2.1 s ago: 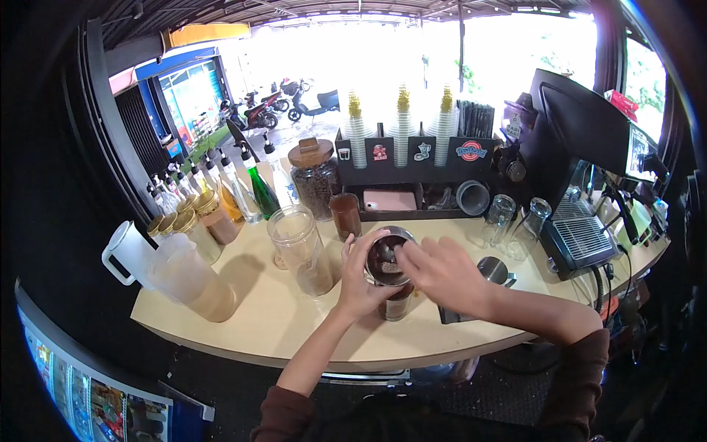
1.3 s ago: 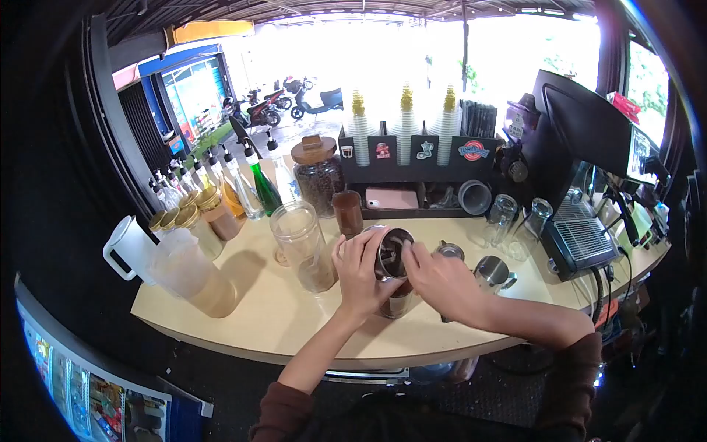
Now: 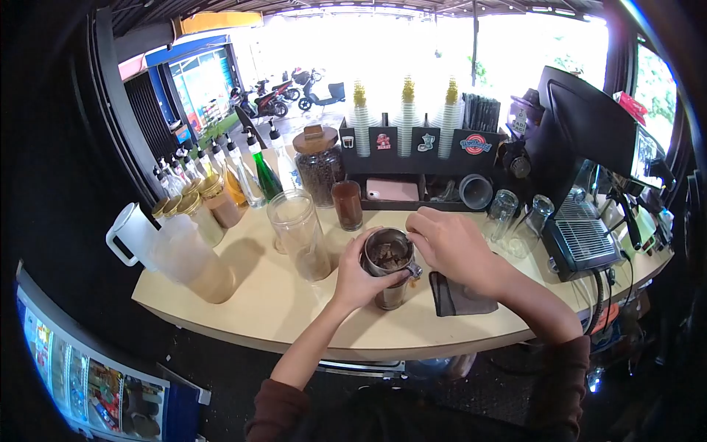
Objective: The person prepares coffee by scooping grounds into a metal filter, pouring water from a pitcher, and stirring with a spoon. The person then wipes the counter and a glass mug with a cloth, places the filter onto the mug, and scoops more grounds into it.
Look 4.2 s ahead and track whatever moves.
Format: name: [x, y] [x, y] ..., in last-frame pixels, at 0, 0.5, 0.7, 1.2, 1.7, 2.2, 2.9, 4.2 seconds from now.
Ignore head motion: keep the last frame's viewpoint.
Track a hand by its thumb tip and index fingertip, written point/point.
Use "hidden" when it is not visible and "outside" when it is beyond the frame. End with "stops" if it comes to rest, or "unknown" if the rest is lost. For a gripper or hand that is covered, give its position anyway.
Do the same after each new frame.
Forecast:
metal spoon: [402, 240] [400, 245] [397, 244] [388, 246] [364, 249] [353, 239] [356, 239] [360, 241]
small steel pitcher: [490, 269] [490, 269] [490, 269] [490, 269] [485, 273] [458, 246] [422, 222] [419, 228]
left hand: [405, 273]/[383, 231] [406, 281]/[381, 238] [398, 265]/[377, 229] [392, 247]/[384, 248] [355, 243]/[350, 244] [339, 231]/[340, 232] [344, 235]/[345, 232] [348, 236]/[350, 237]
right hand: [413, 237]/[414, 228] [406, 237]/[396, 228] [404, 238]/[395, 228] [497, 249]/[498, 232] [508, 267]/[509, 277] [487, 226]/[491, 235] [437, 203]/[455, 206] [432, 212]/[450, 210]

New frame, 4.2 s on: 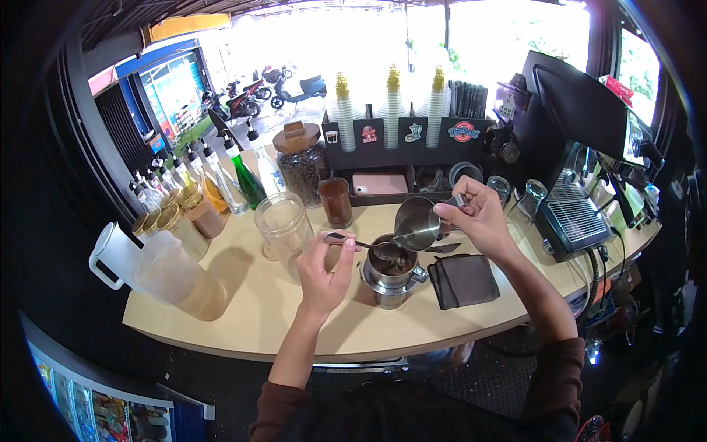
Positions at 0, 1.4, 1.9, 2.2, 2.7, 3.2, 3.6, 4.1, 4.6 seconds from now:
metal spoon: [362, 244] [326, 247] [326, 247] [328, 247] [334, 246] [352, 243] [359, 247] [389, 251] [423, 259]
small steel pitcher: [422, 224] [409, 216] [421, 211] [432, 211] [440, 217] [463, 230] [479, 264] [489, 266] [506, 279]
left hand: [349, 240]/[350, 241] [308, 245]/[311, 240] [308, 245]/[311, 242] [309, 245]/[312, 242] [316, 244]/[319, 241] [334, 242]/[336, 239] [348, 247]/[347, 244] [383, 250]/[386, 243] [401, 276]/[384, 243]
right hand: [436, 208]/[455, 204] [427, 198]/[449, 197] [440, 195]/[459, 195] [452, 196]/[471, 196] [460, 201]/[481, 202] [484, 209]/[498, 215] [498, 250]/[504, 257] [502, 248]/[508, 241] [419, 265]/[418, 250]

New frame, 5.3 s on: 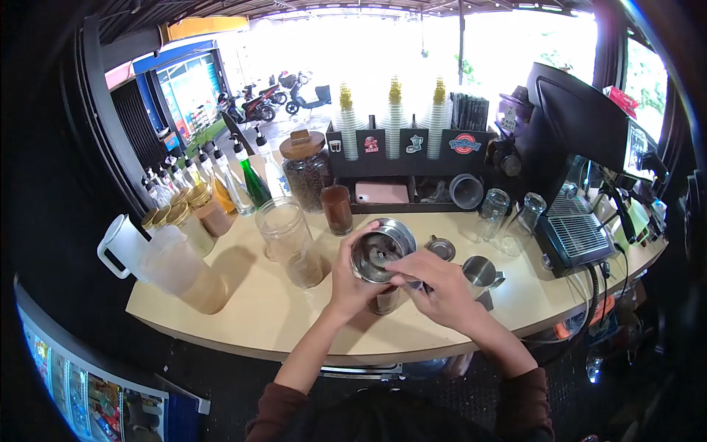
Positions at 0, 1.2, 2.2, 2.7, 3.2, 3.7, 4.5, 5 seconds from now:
metal coffee drip filter: [381, 252] [372, 245] [379, 235] [375, 241] [371, 247] [363, 243] [372, 253] [375, 256]
metal spoon: [393, 264] [393, 251] [406, 236] [403, 251] [463, 263] [423, 298] [417, 301] [417, 301]
left hand: [403, 277]/[372, 228] [375, 273]/[373, 223] [378, 265]/[372, 213] unknown
right hand: [399, 284]/[395, 268] [395, 256]/[387, 253] [420, 236]/[415, 236] [413, 249]/[406, 249] [468, 265]/[461, 257] [423, 311]/[422, 299] [507, 280]/[504, 275] [496, 269]/[500, 275]

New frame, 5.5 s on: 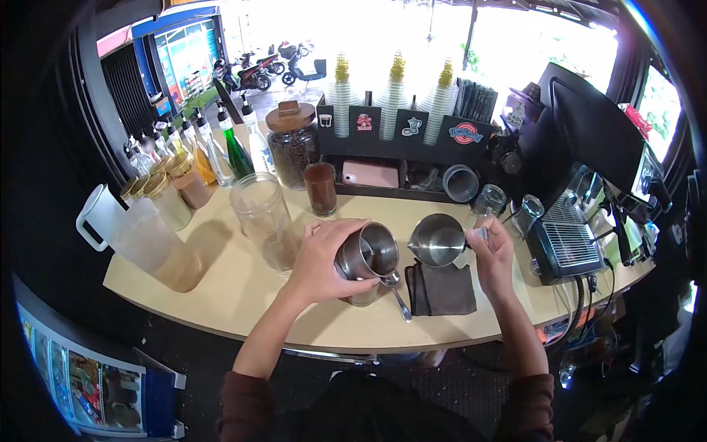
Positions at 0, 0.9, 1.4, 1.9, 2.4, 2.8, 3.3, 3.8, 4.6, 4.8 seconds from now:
metal coffee drip filter: [368, 251] [364, 251] [365, 252] [367, 249] [364, 251] [358, 239] [355, 245] [360, 247] [360, 255] [364, 259]
small steel pitcher: [439, 241] [413, 225] [407, 211] [396, 201] [416, 204] [455, 244] [460, 274] stops
left hand: [372, 282]/[367, 223] [369, 280]/[365, 223] [371, 279]/[355, 224] [378, 278]/[355, 221] [375, 279]/[352, 225] [370, 270]/[345, 211] [369, 276]/[348, 217] [375, 273]/[344, 221] [373, 278]/[344, 229] [377, 284]/[349, 232]
right hand: [467, 233]/[477, 238] [432, 216]/[452, 220] [430, 197]/[454, 202] [417, 183]/[445, 187] [439, 185]/[464, 194] [478, 226]/[491, 237] [482, 265]/[486, 274] [486, 267]/[482, 274] [486, 273]/[485, 266] [487, 273]/[487, 268]

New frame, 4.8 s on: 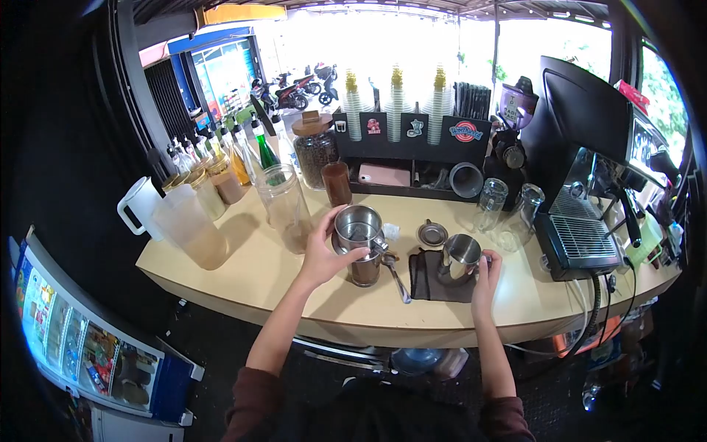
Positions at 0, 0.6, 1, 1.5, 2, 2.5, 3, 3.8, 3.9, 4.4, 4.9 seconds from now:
tall clear plastic jar of coffee grounds: [286, 208] [286, 208] [294, 204] [297, 212] [302, 209] [301, 210] [299, 211] [290, 205] stops
white plastic spoon: hidden hidden hidden hidden hidden [282, 224] [274, 220] [264, 209] stops
left hand: [367, 252]/[346, 208] [276, 222]/[247, 198] [294, 242]/[290, 215] [284, 246]/[277, 209] [290, 246]/[280, 208] [288, 246]/[279, 209] [287, 246]/[277, 208] [285, 239]/[264, 203] stops
right hand: [484, 256]/[484, 252] [507, 246]/[509, 237] [302, 187]/[294, 171] [294, 228]/[288, 223] [287, 226]/[280, 223] [287, 221]/[283, 218] [281, 216]/[278, 216] [271, 208]/[272, 204] [267, 206]/[268, 202] [272, 208]/[273, 204] [266, 208]/[268, 203]

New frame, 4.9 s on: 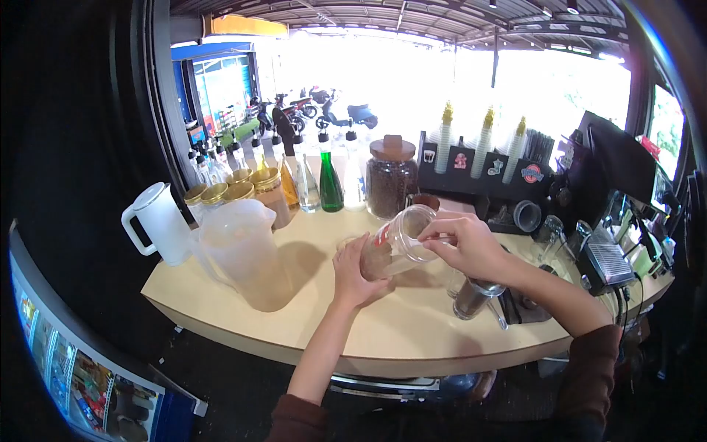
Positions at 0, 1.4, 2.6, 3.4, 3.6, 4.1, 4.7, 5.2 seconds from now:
tall clear plastic jar of coffee grounds: [400, 243] [391, 243] [388, 244] [386, 243] [385, 244] [385, 245] [395, 248] [399, 247]
white plastic spoon: [421, 245] [530, 256] [518, 246] [520, 259] [521, 261] [521, 249] [489, 222] [427, 211]
left hand: [388, 279]/[367, 234] [410, 287]/[390, 256] [410, 287]/[389, 255] [409, 288]/[387, 257] [409, 288]/[387, 257] [407, 289]/[385, 257] [416, 292]/[381, 257] [408, 291]/[383, 253]
right hand: [430, 244]/[426, 238] [549, 267]/[541, 256] [535, 257]/[526, 245] [540, 274]/[532, 258] [541, 275]/[532, 260] [541, 264]/[533, 247] [512, 225]/[504, 215] [445, 212]/[444, 207]

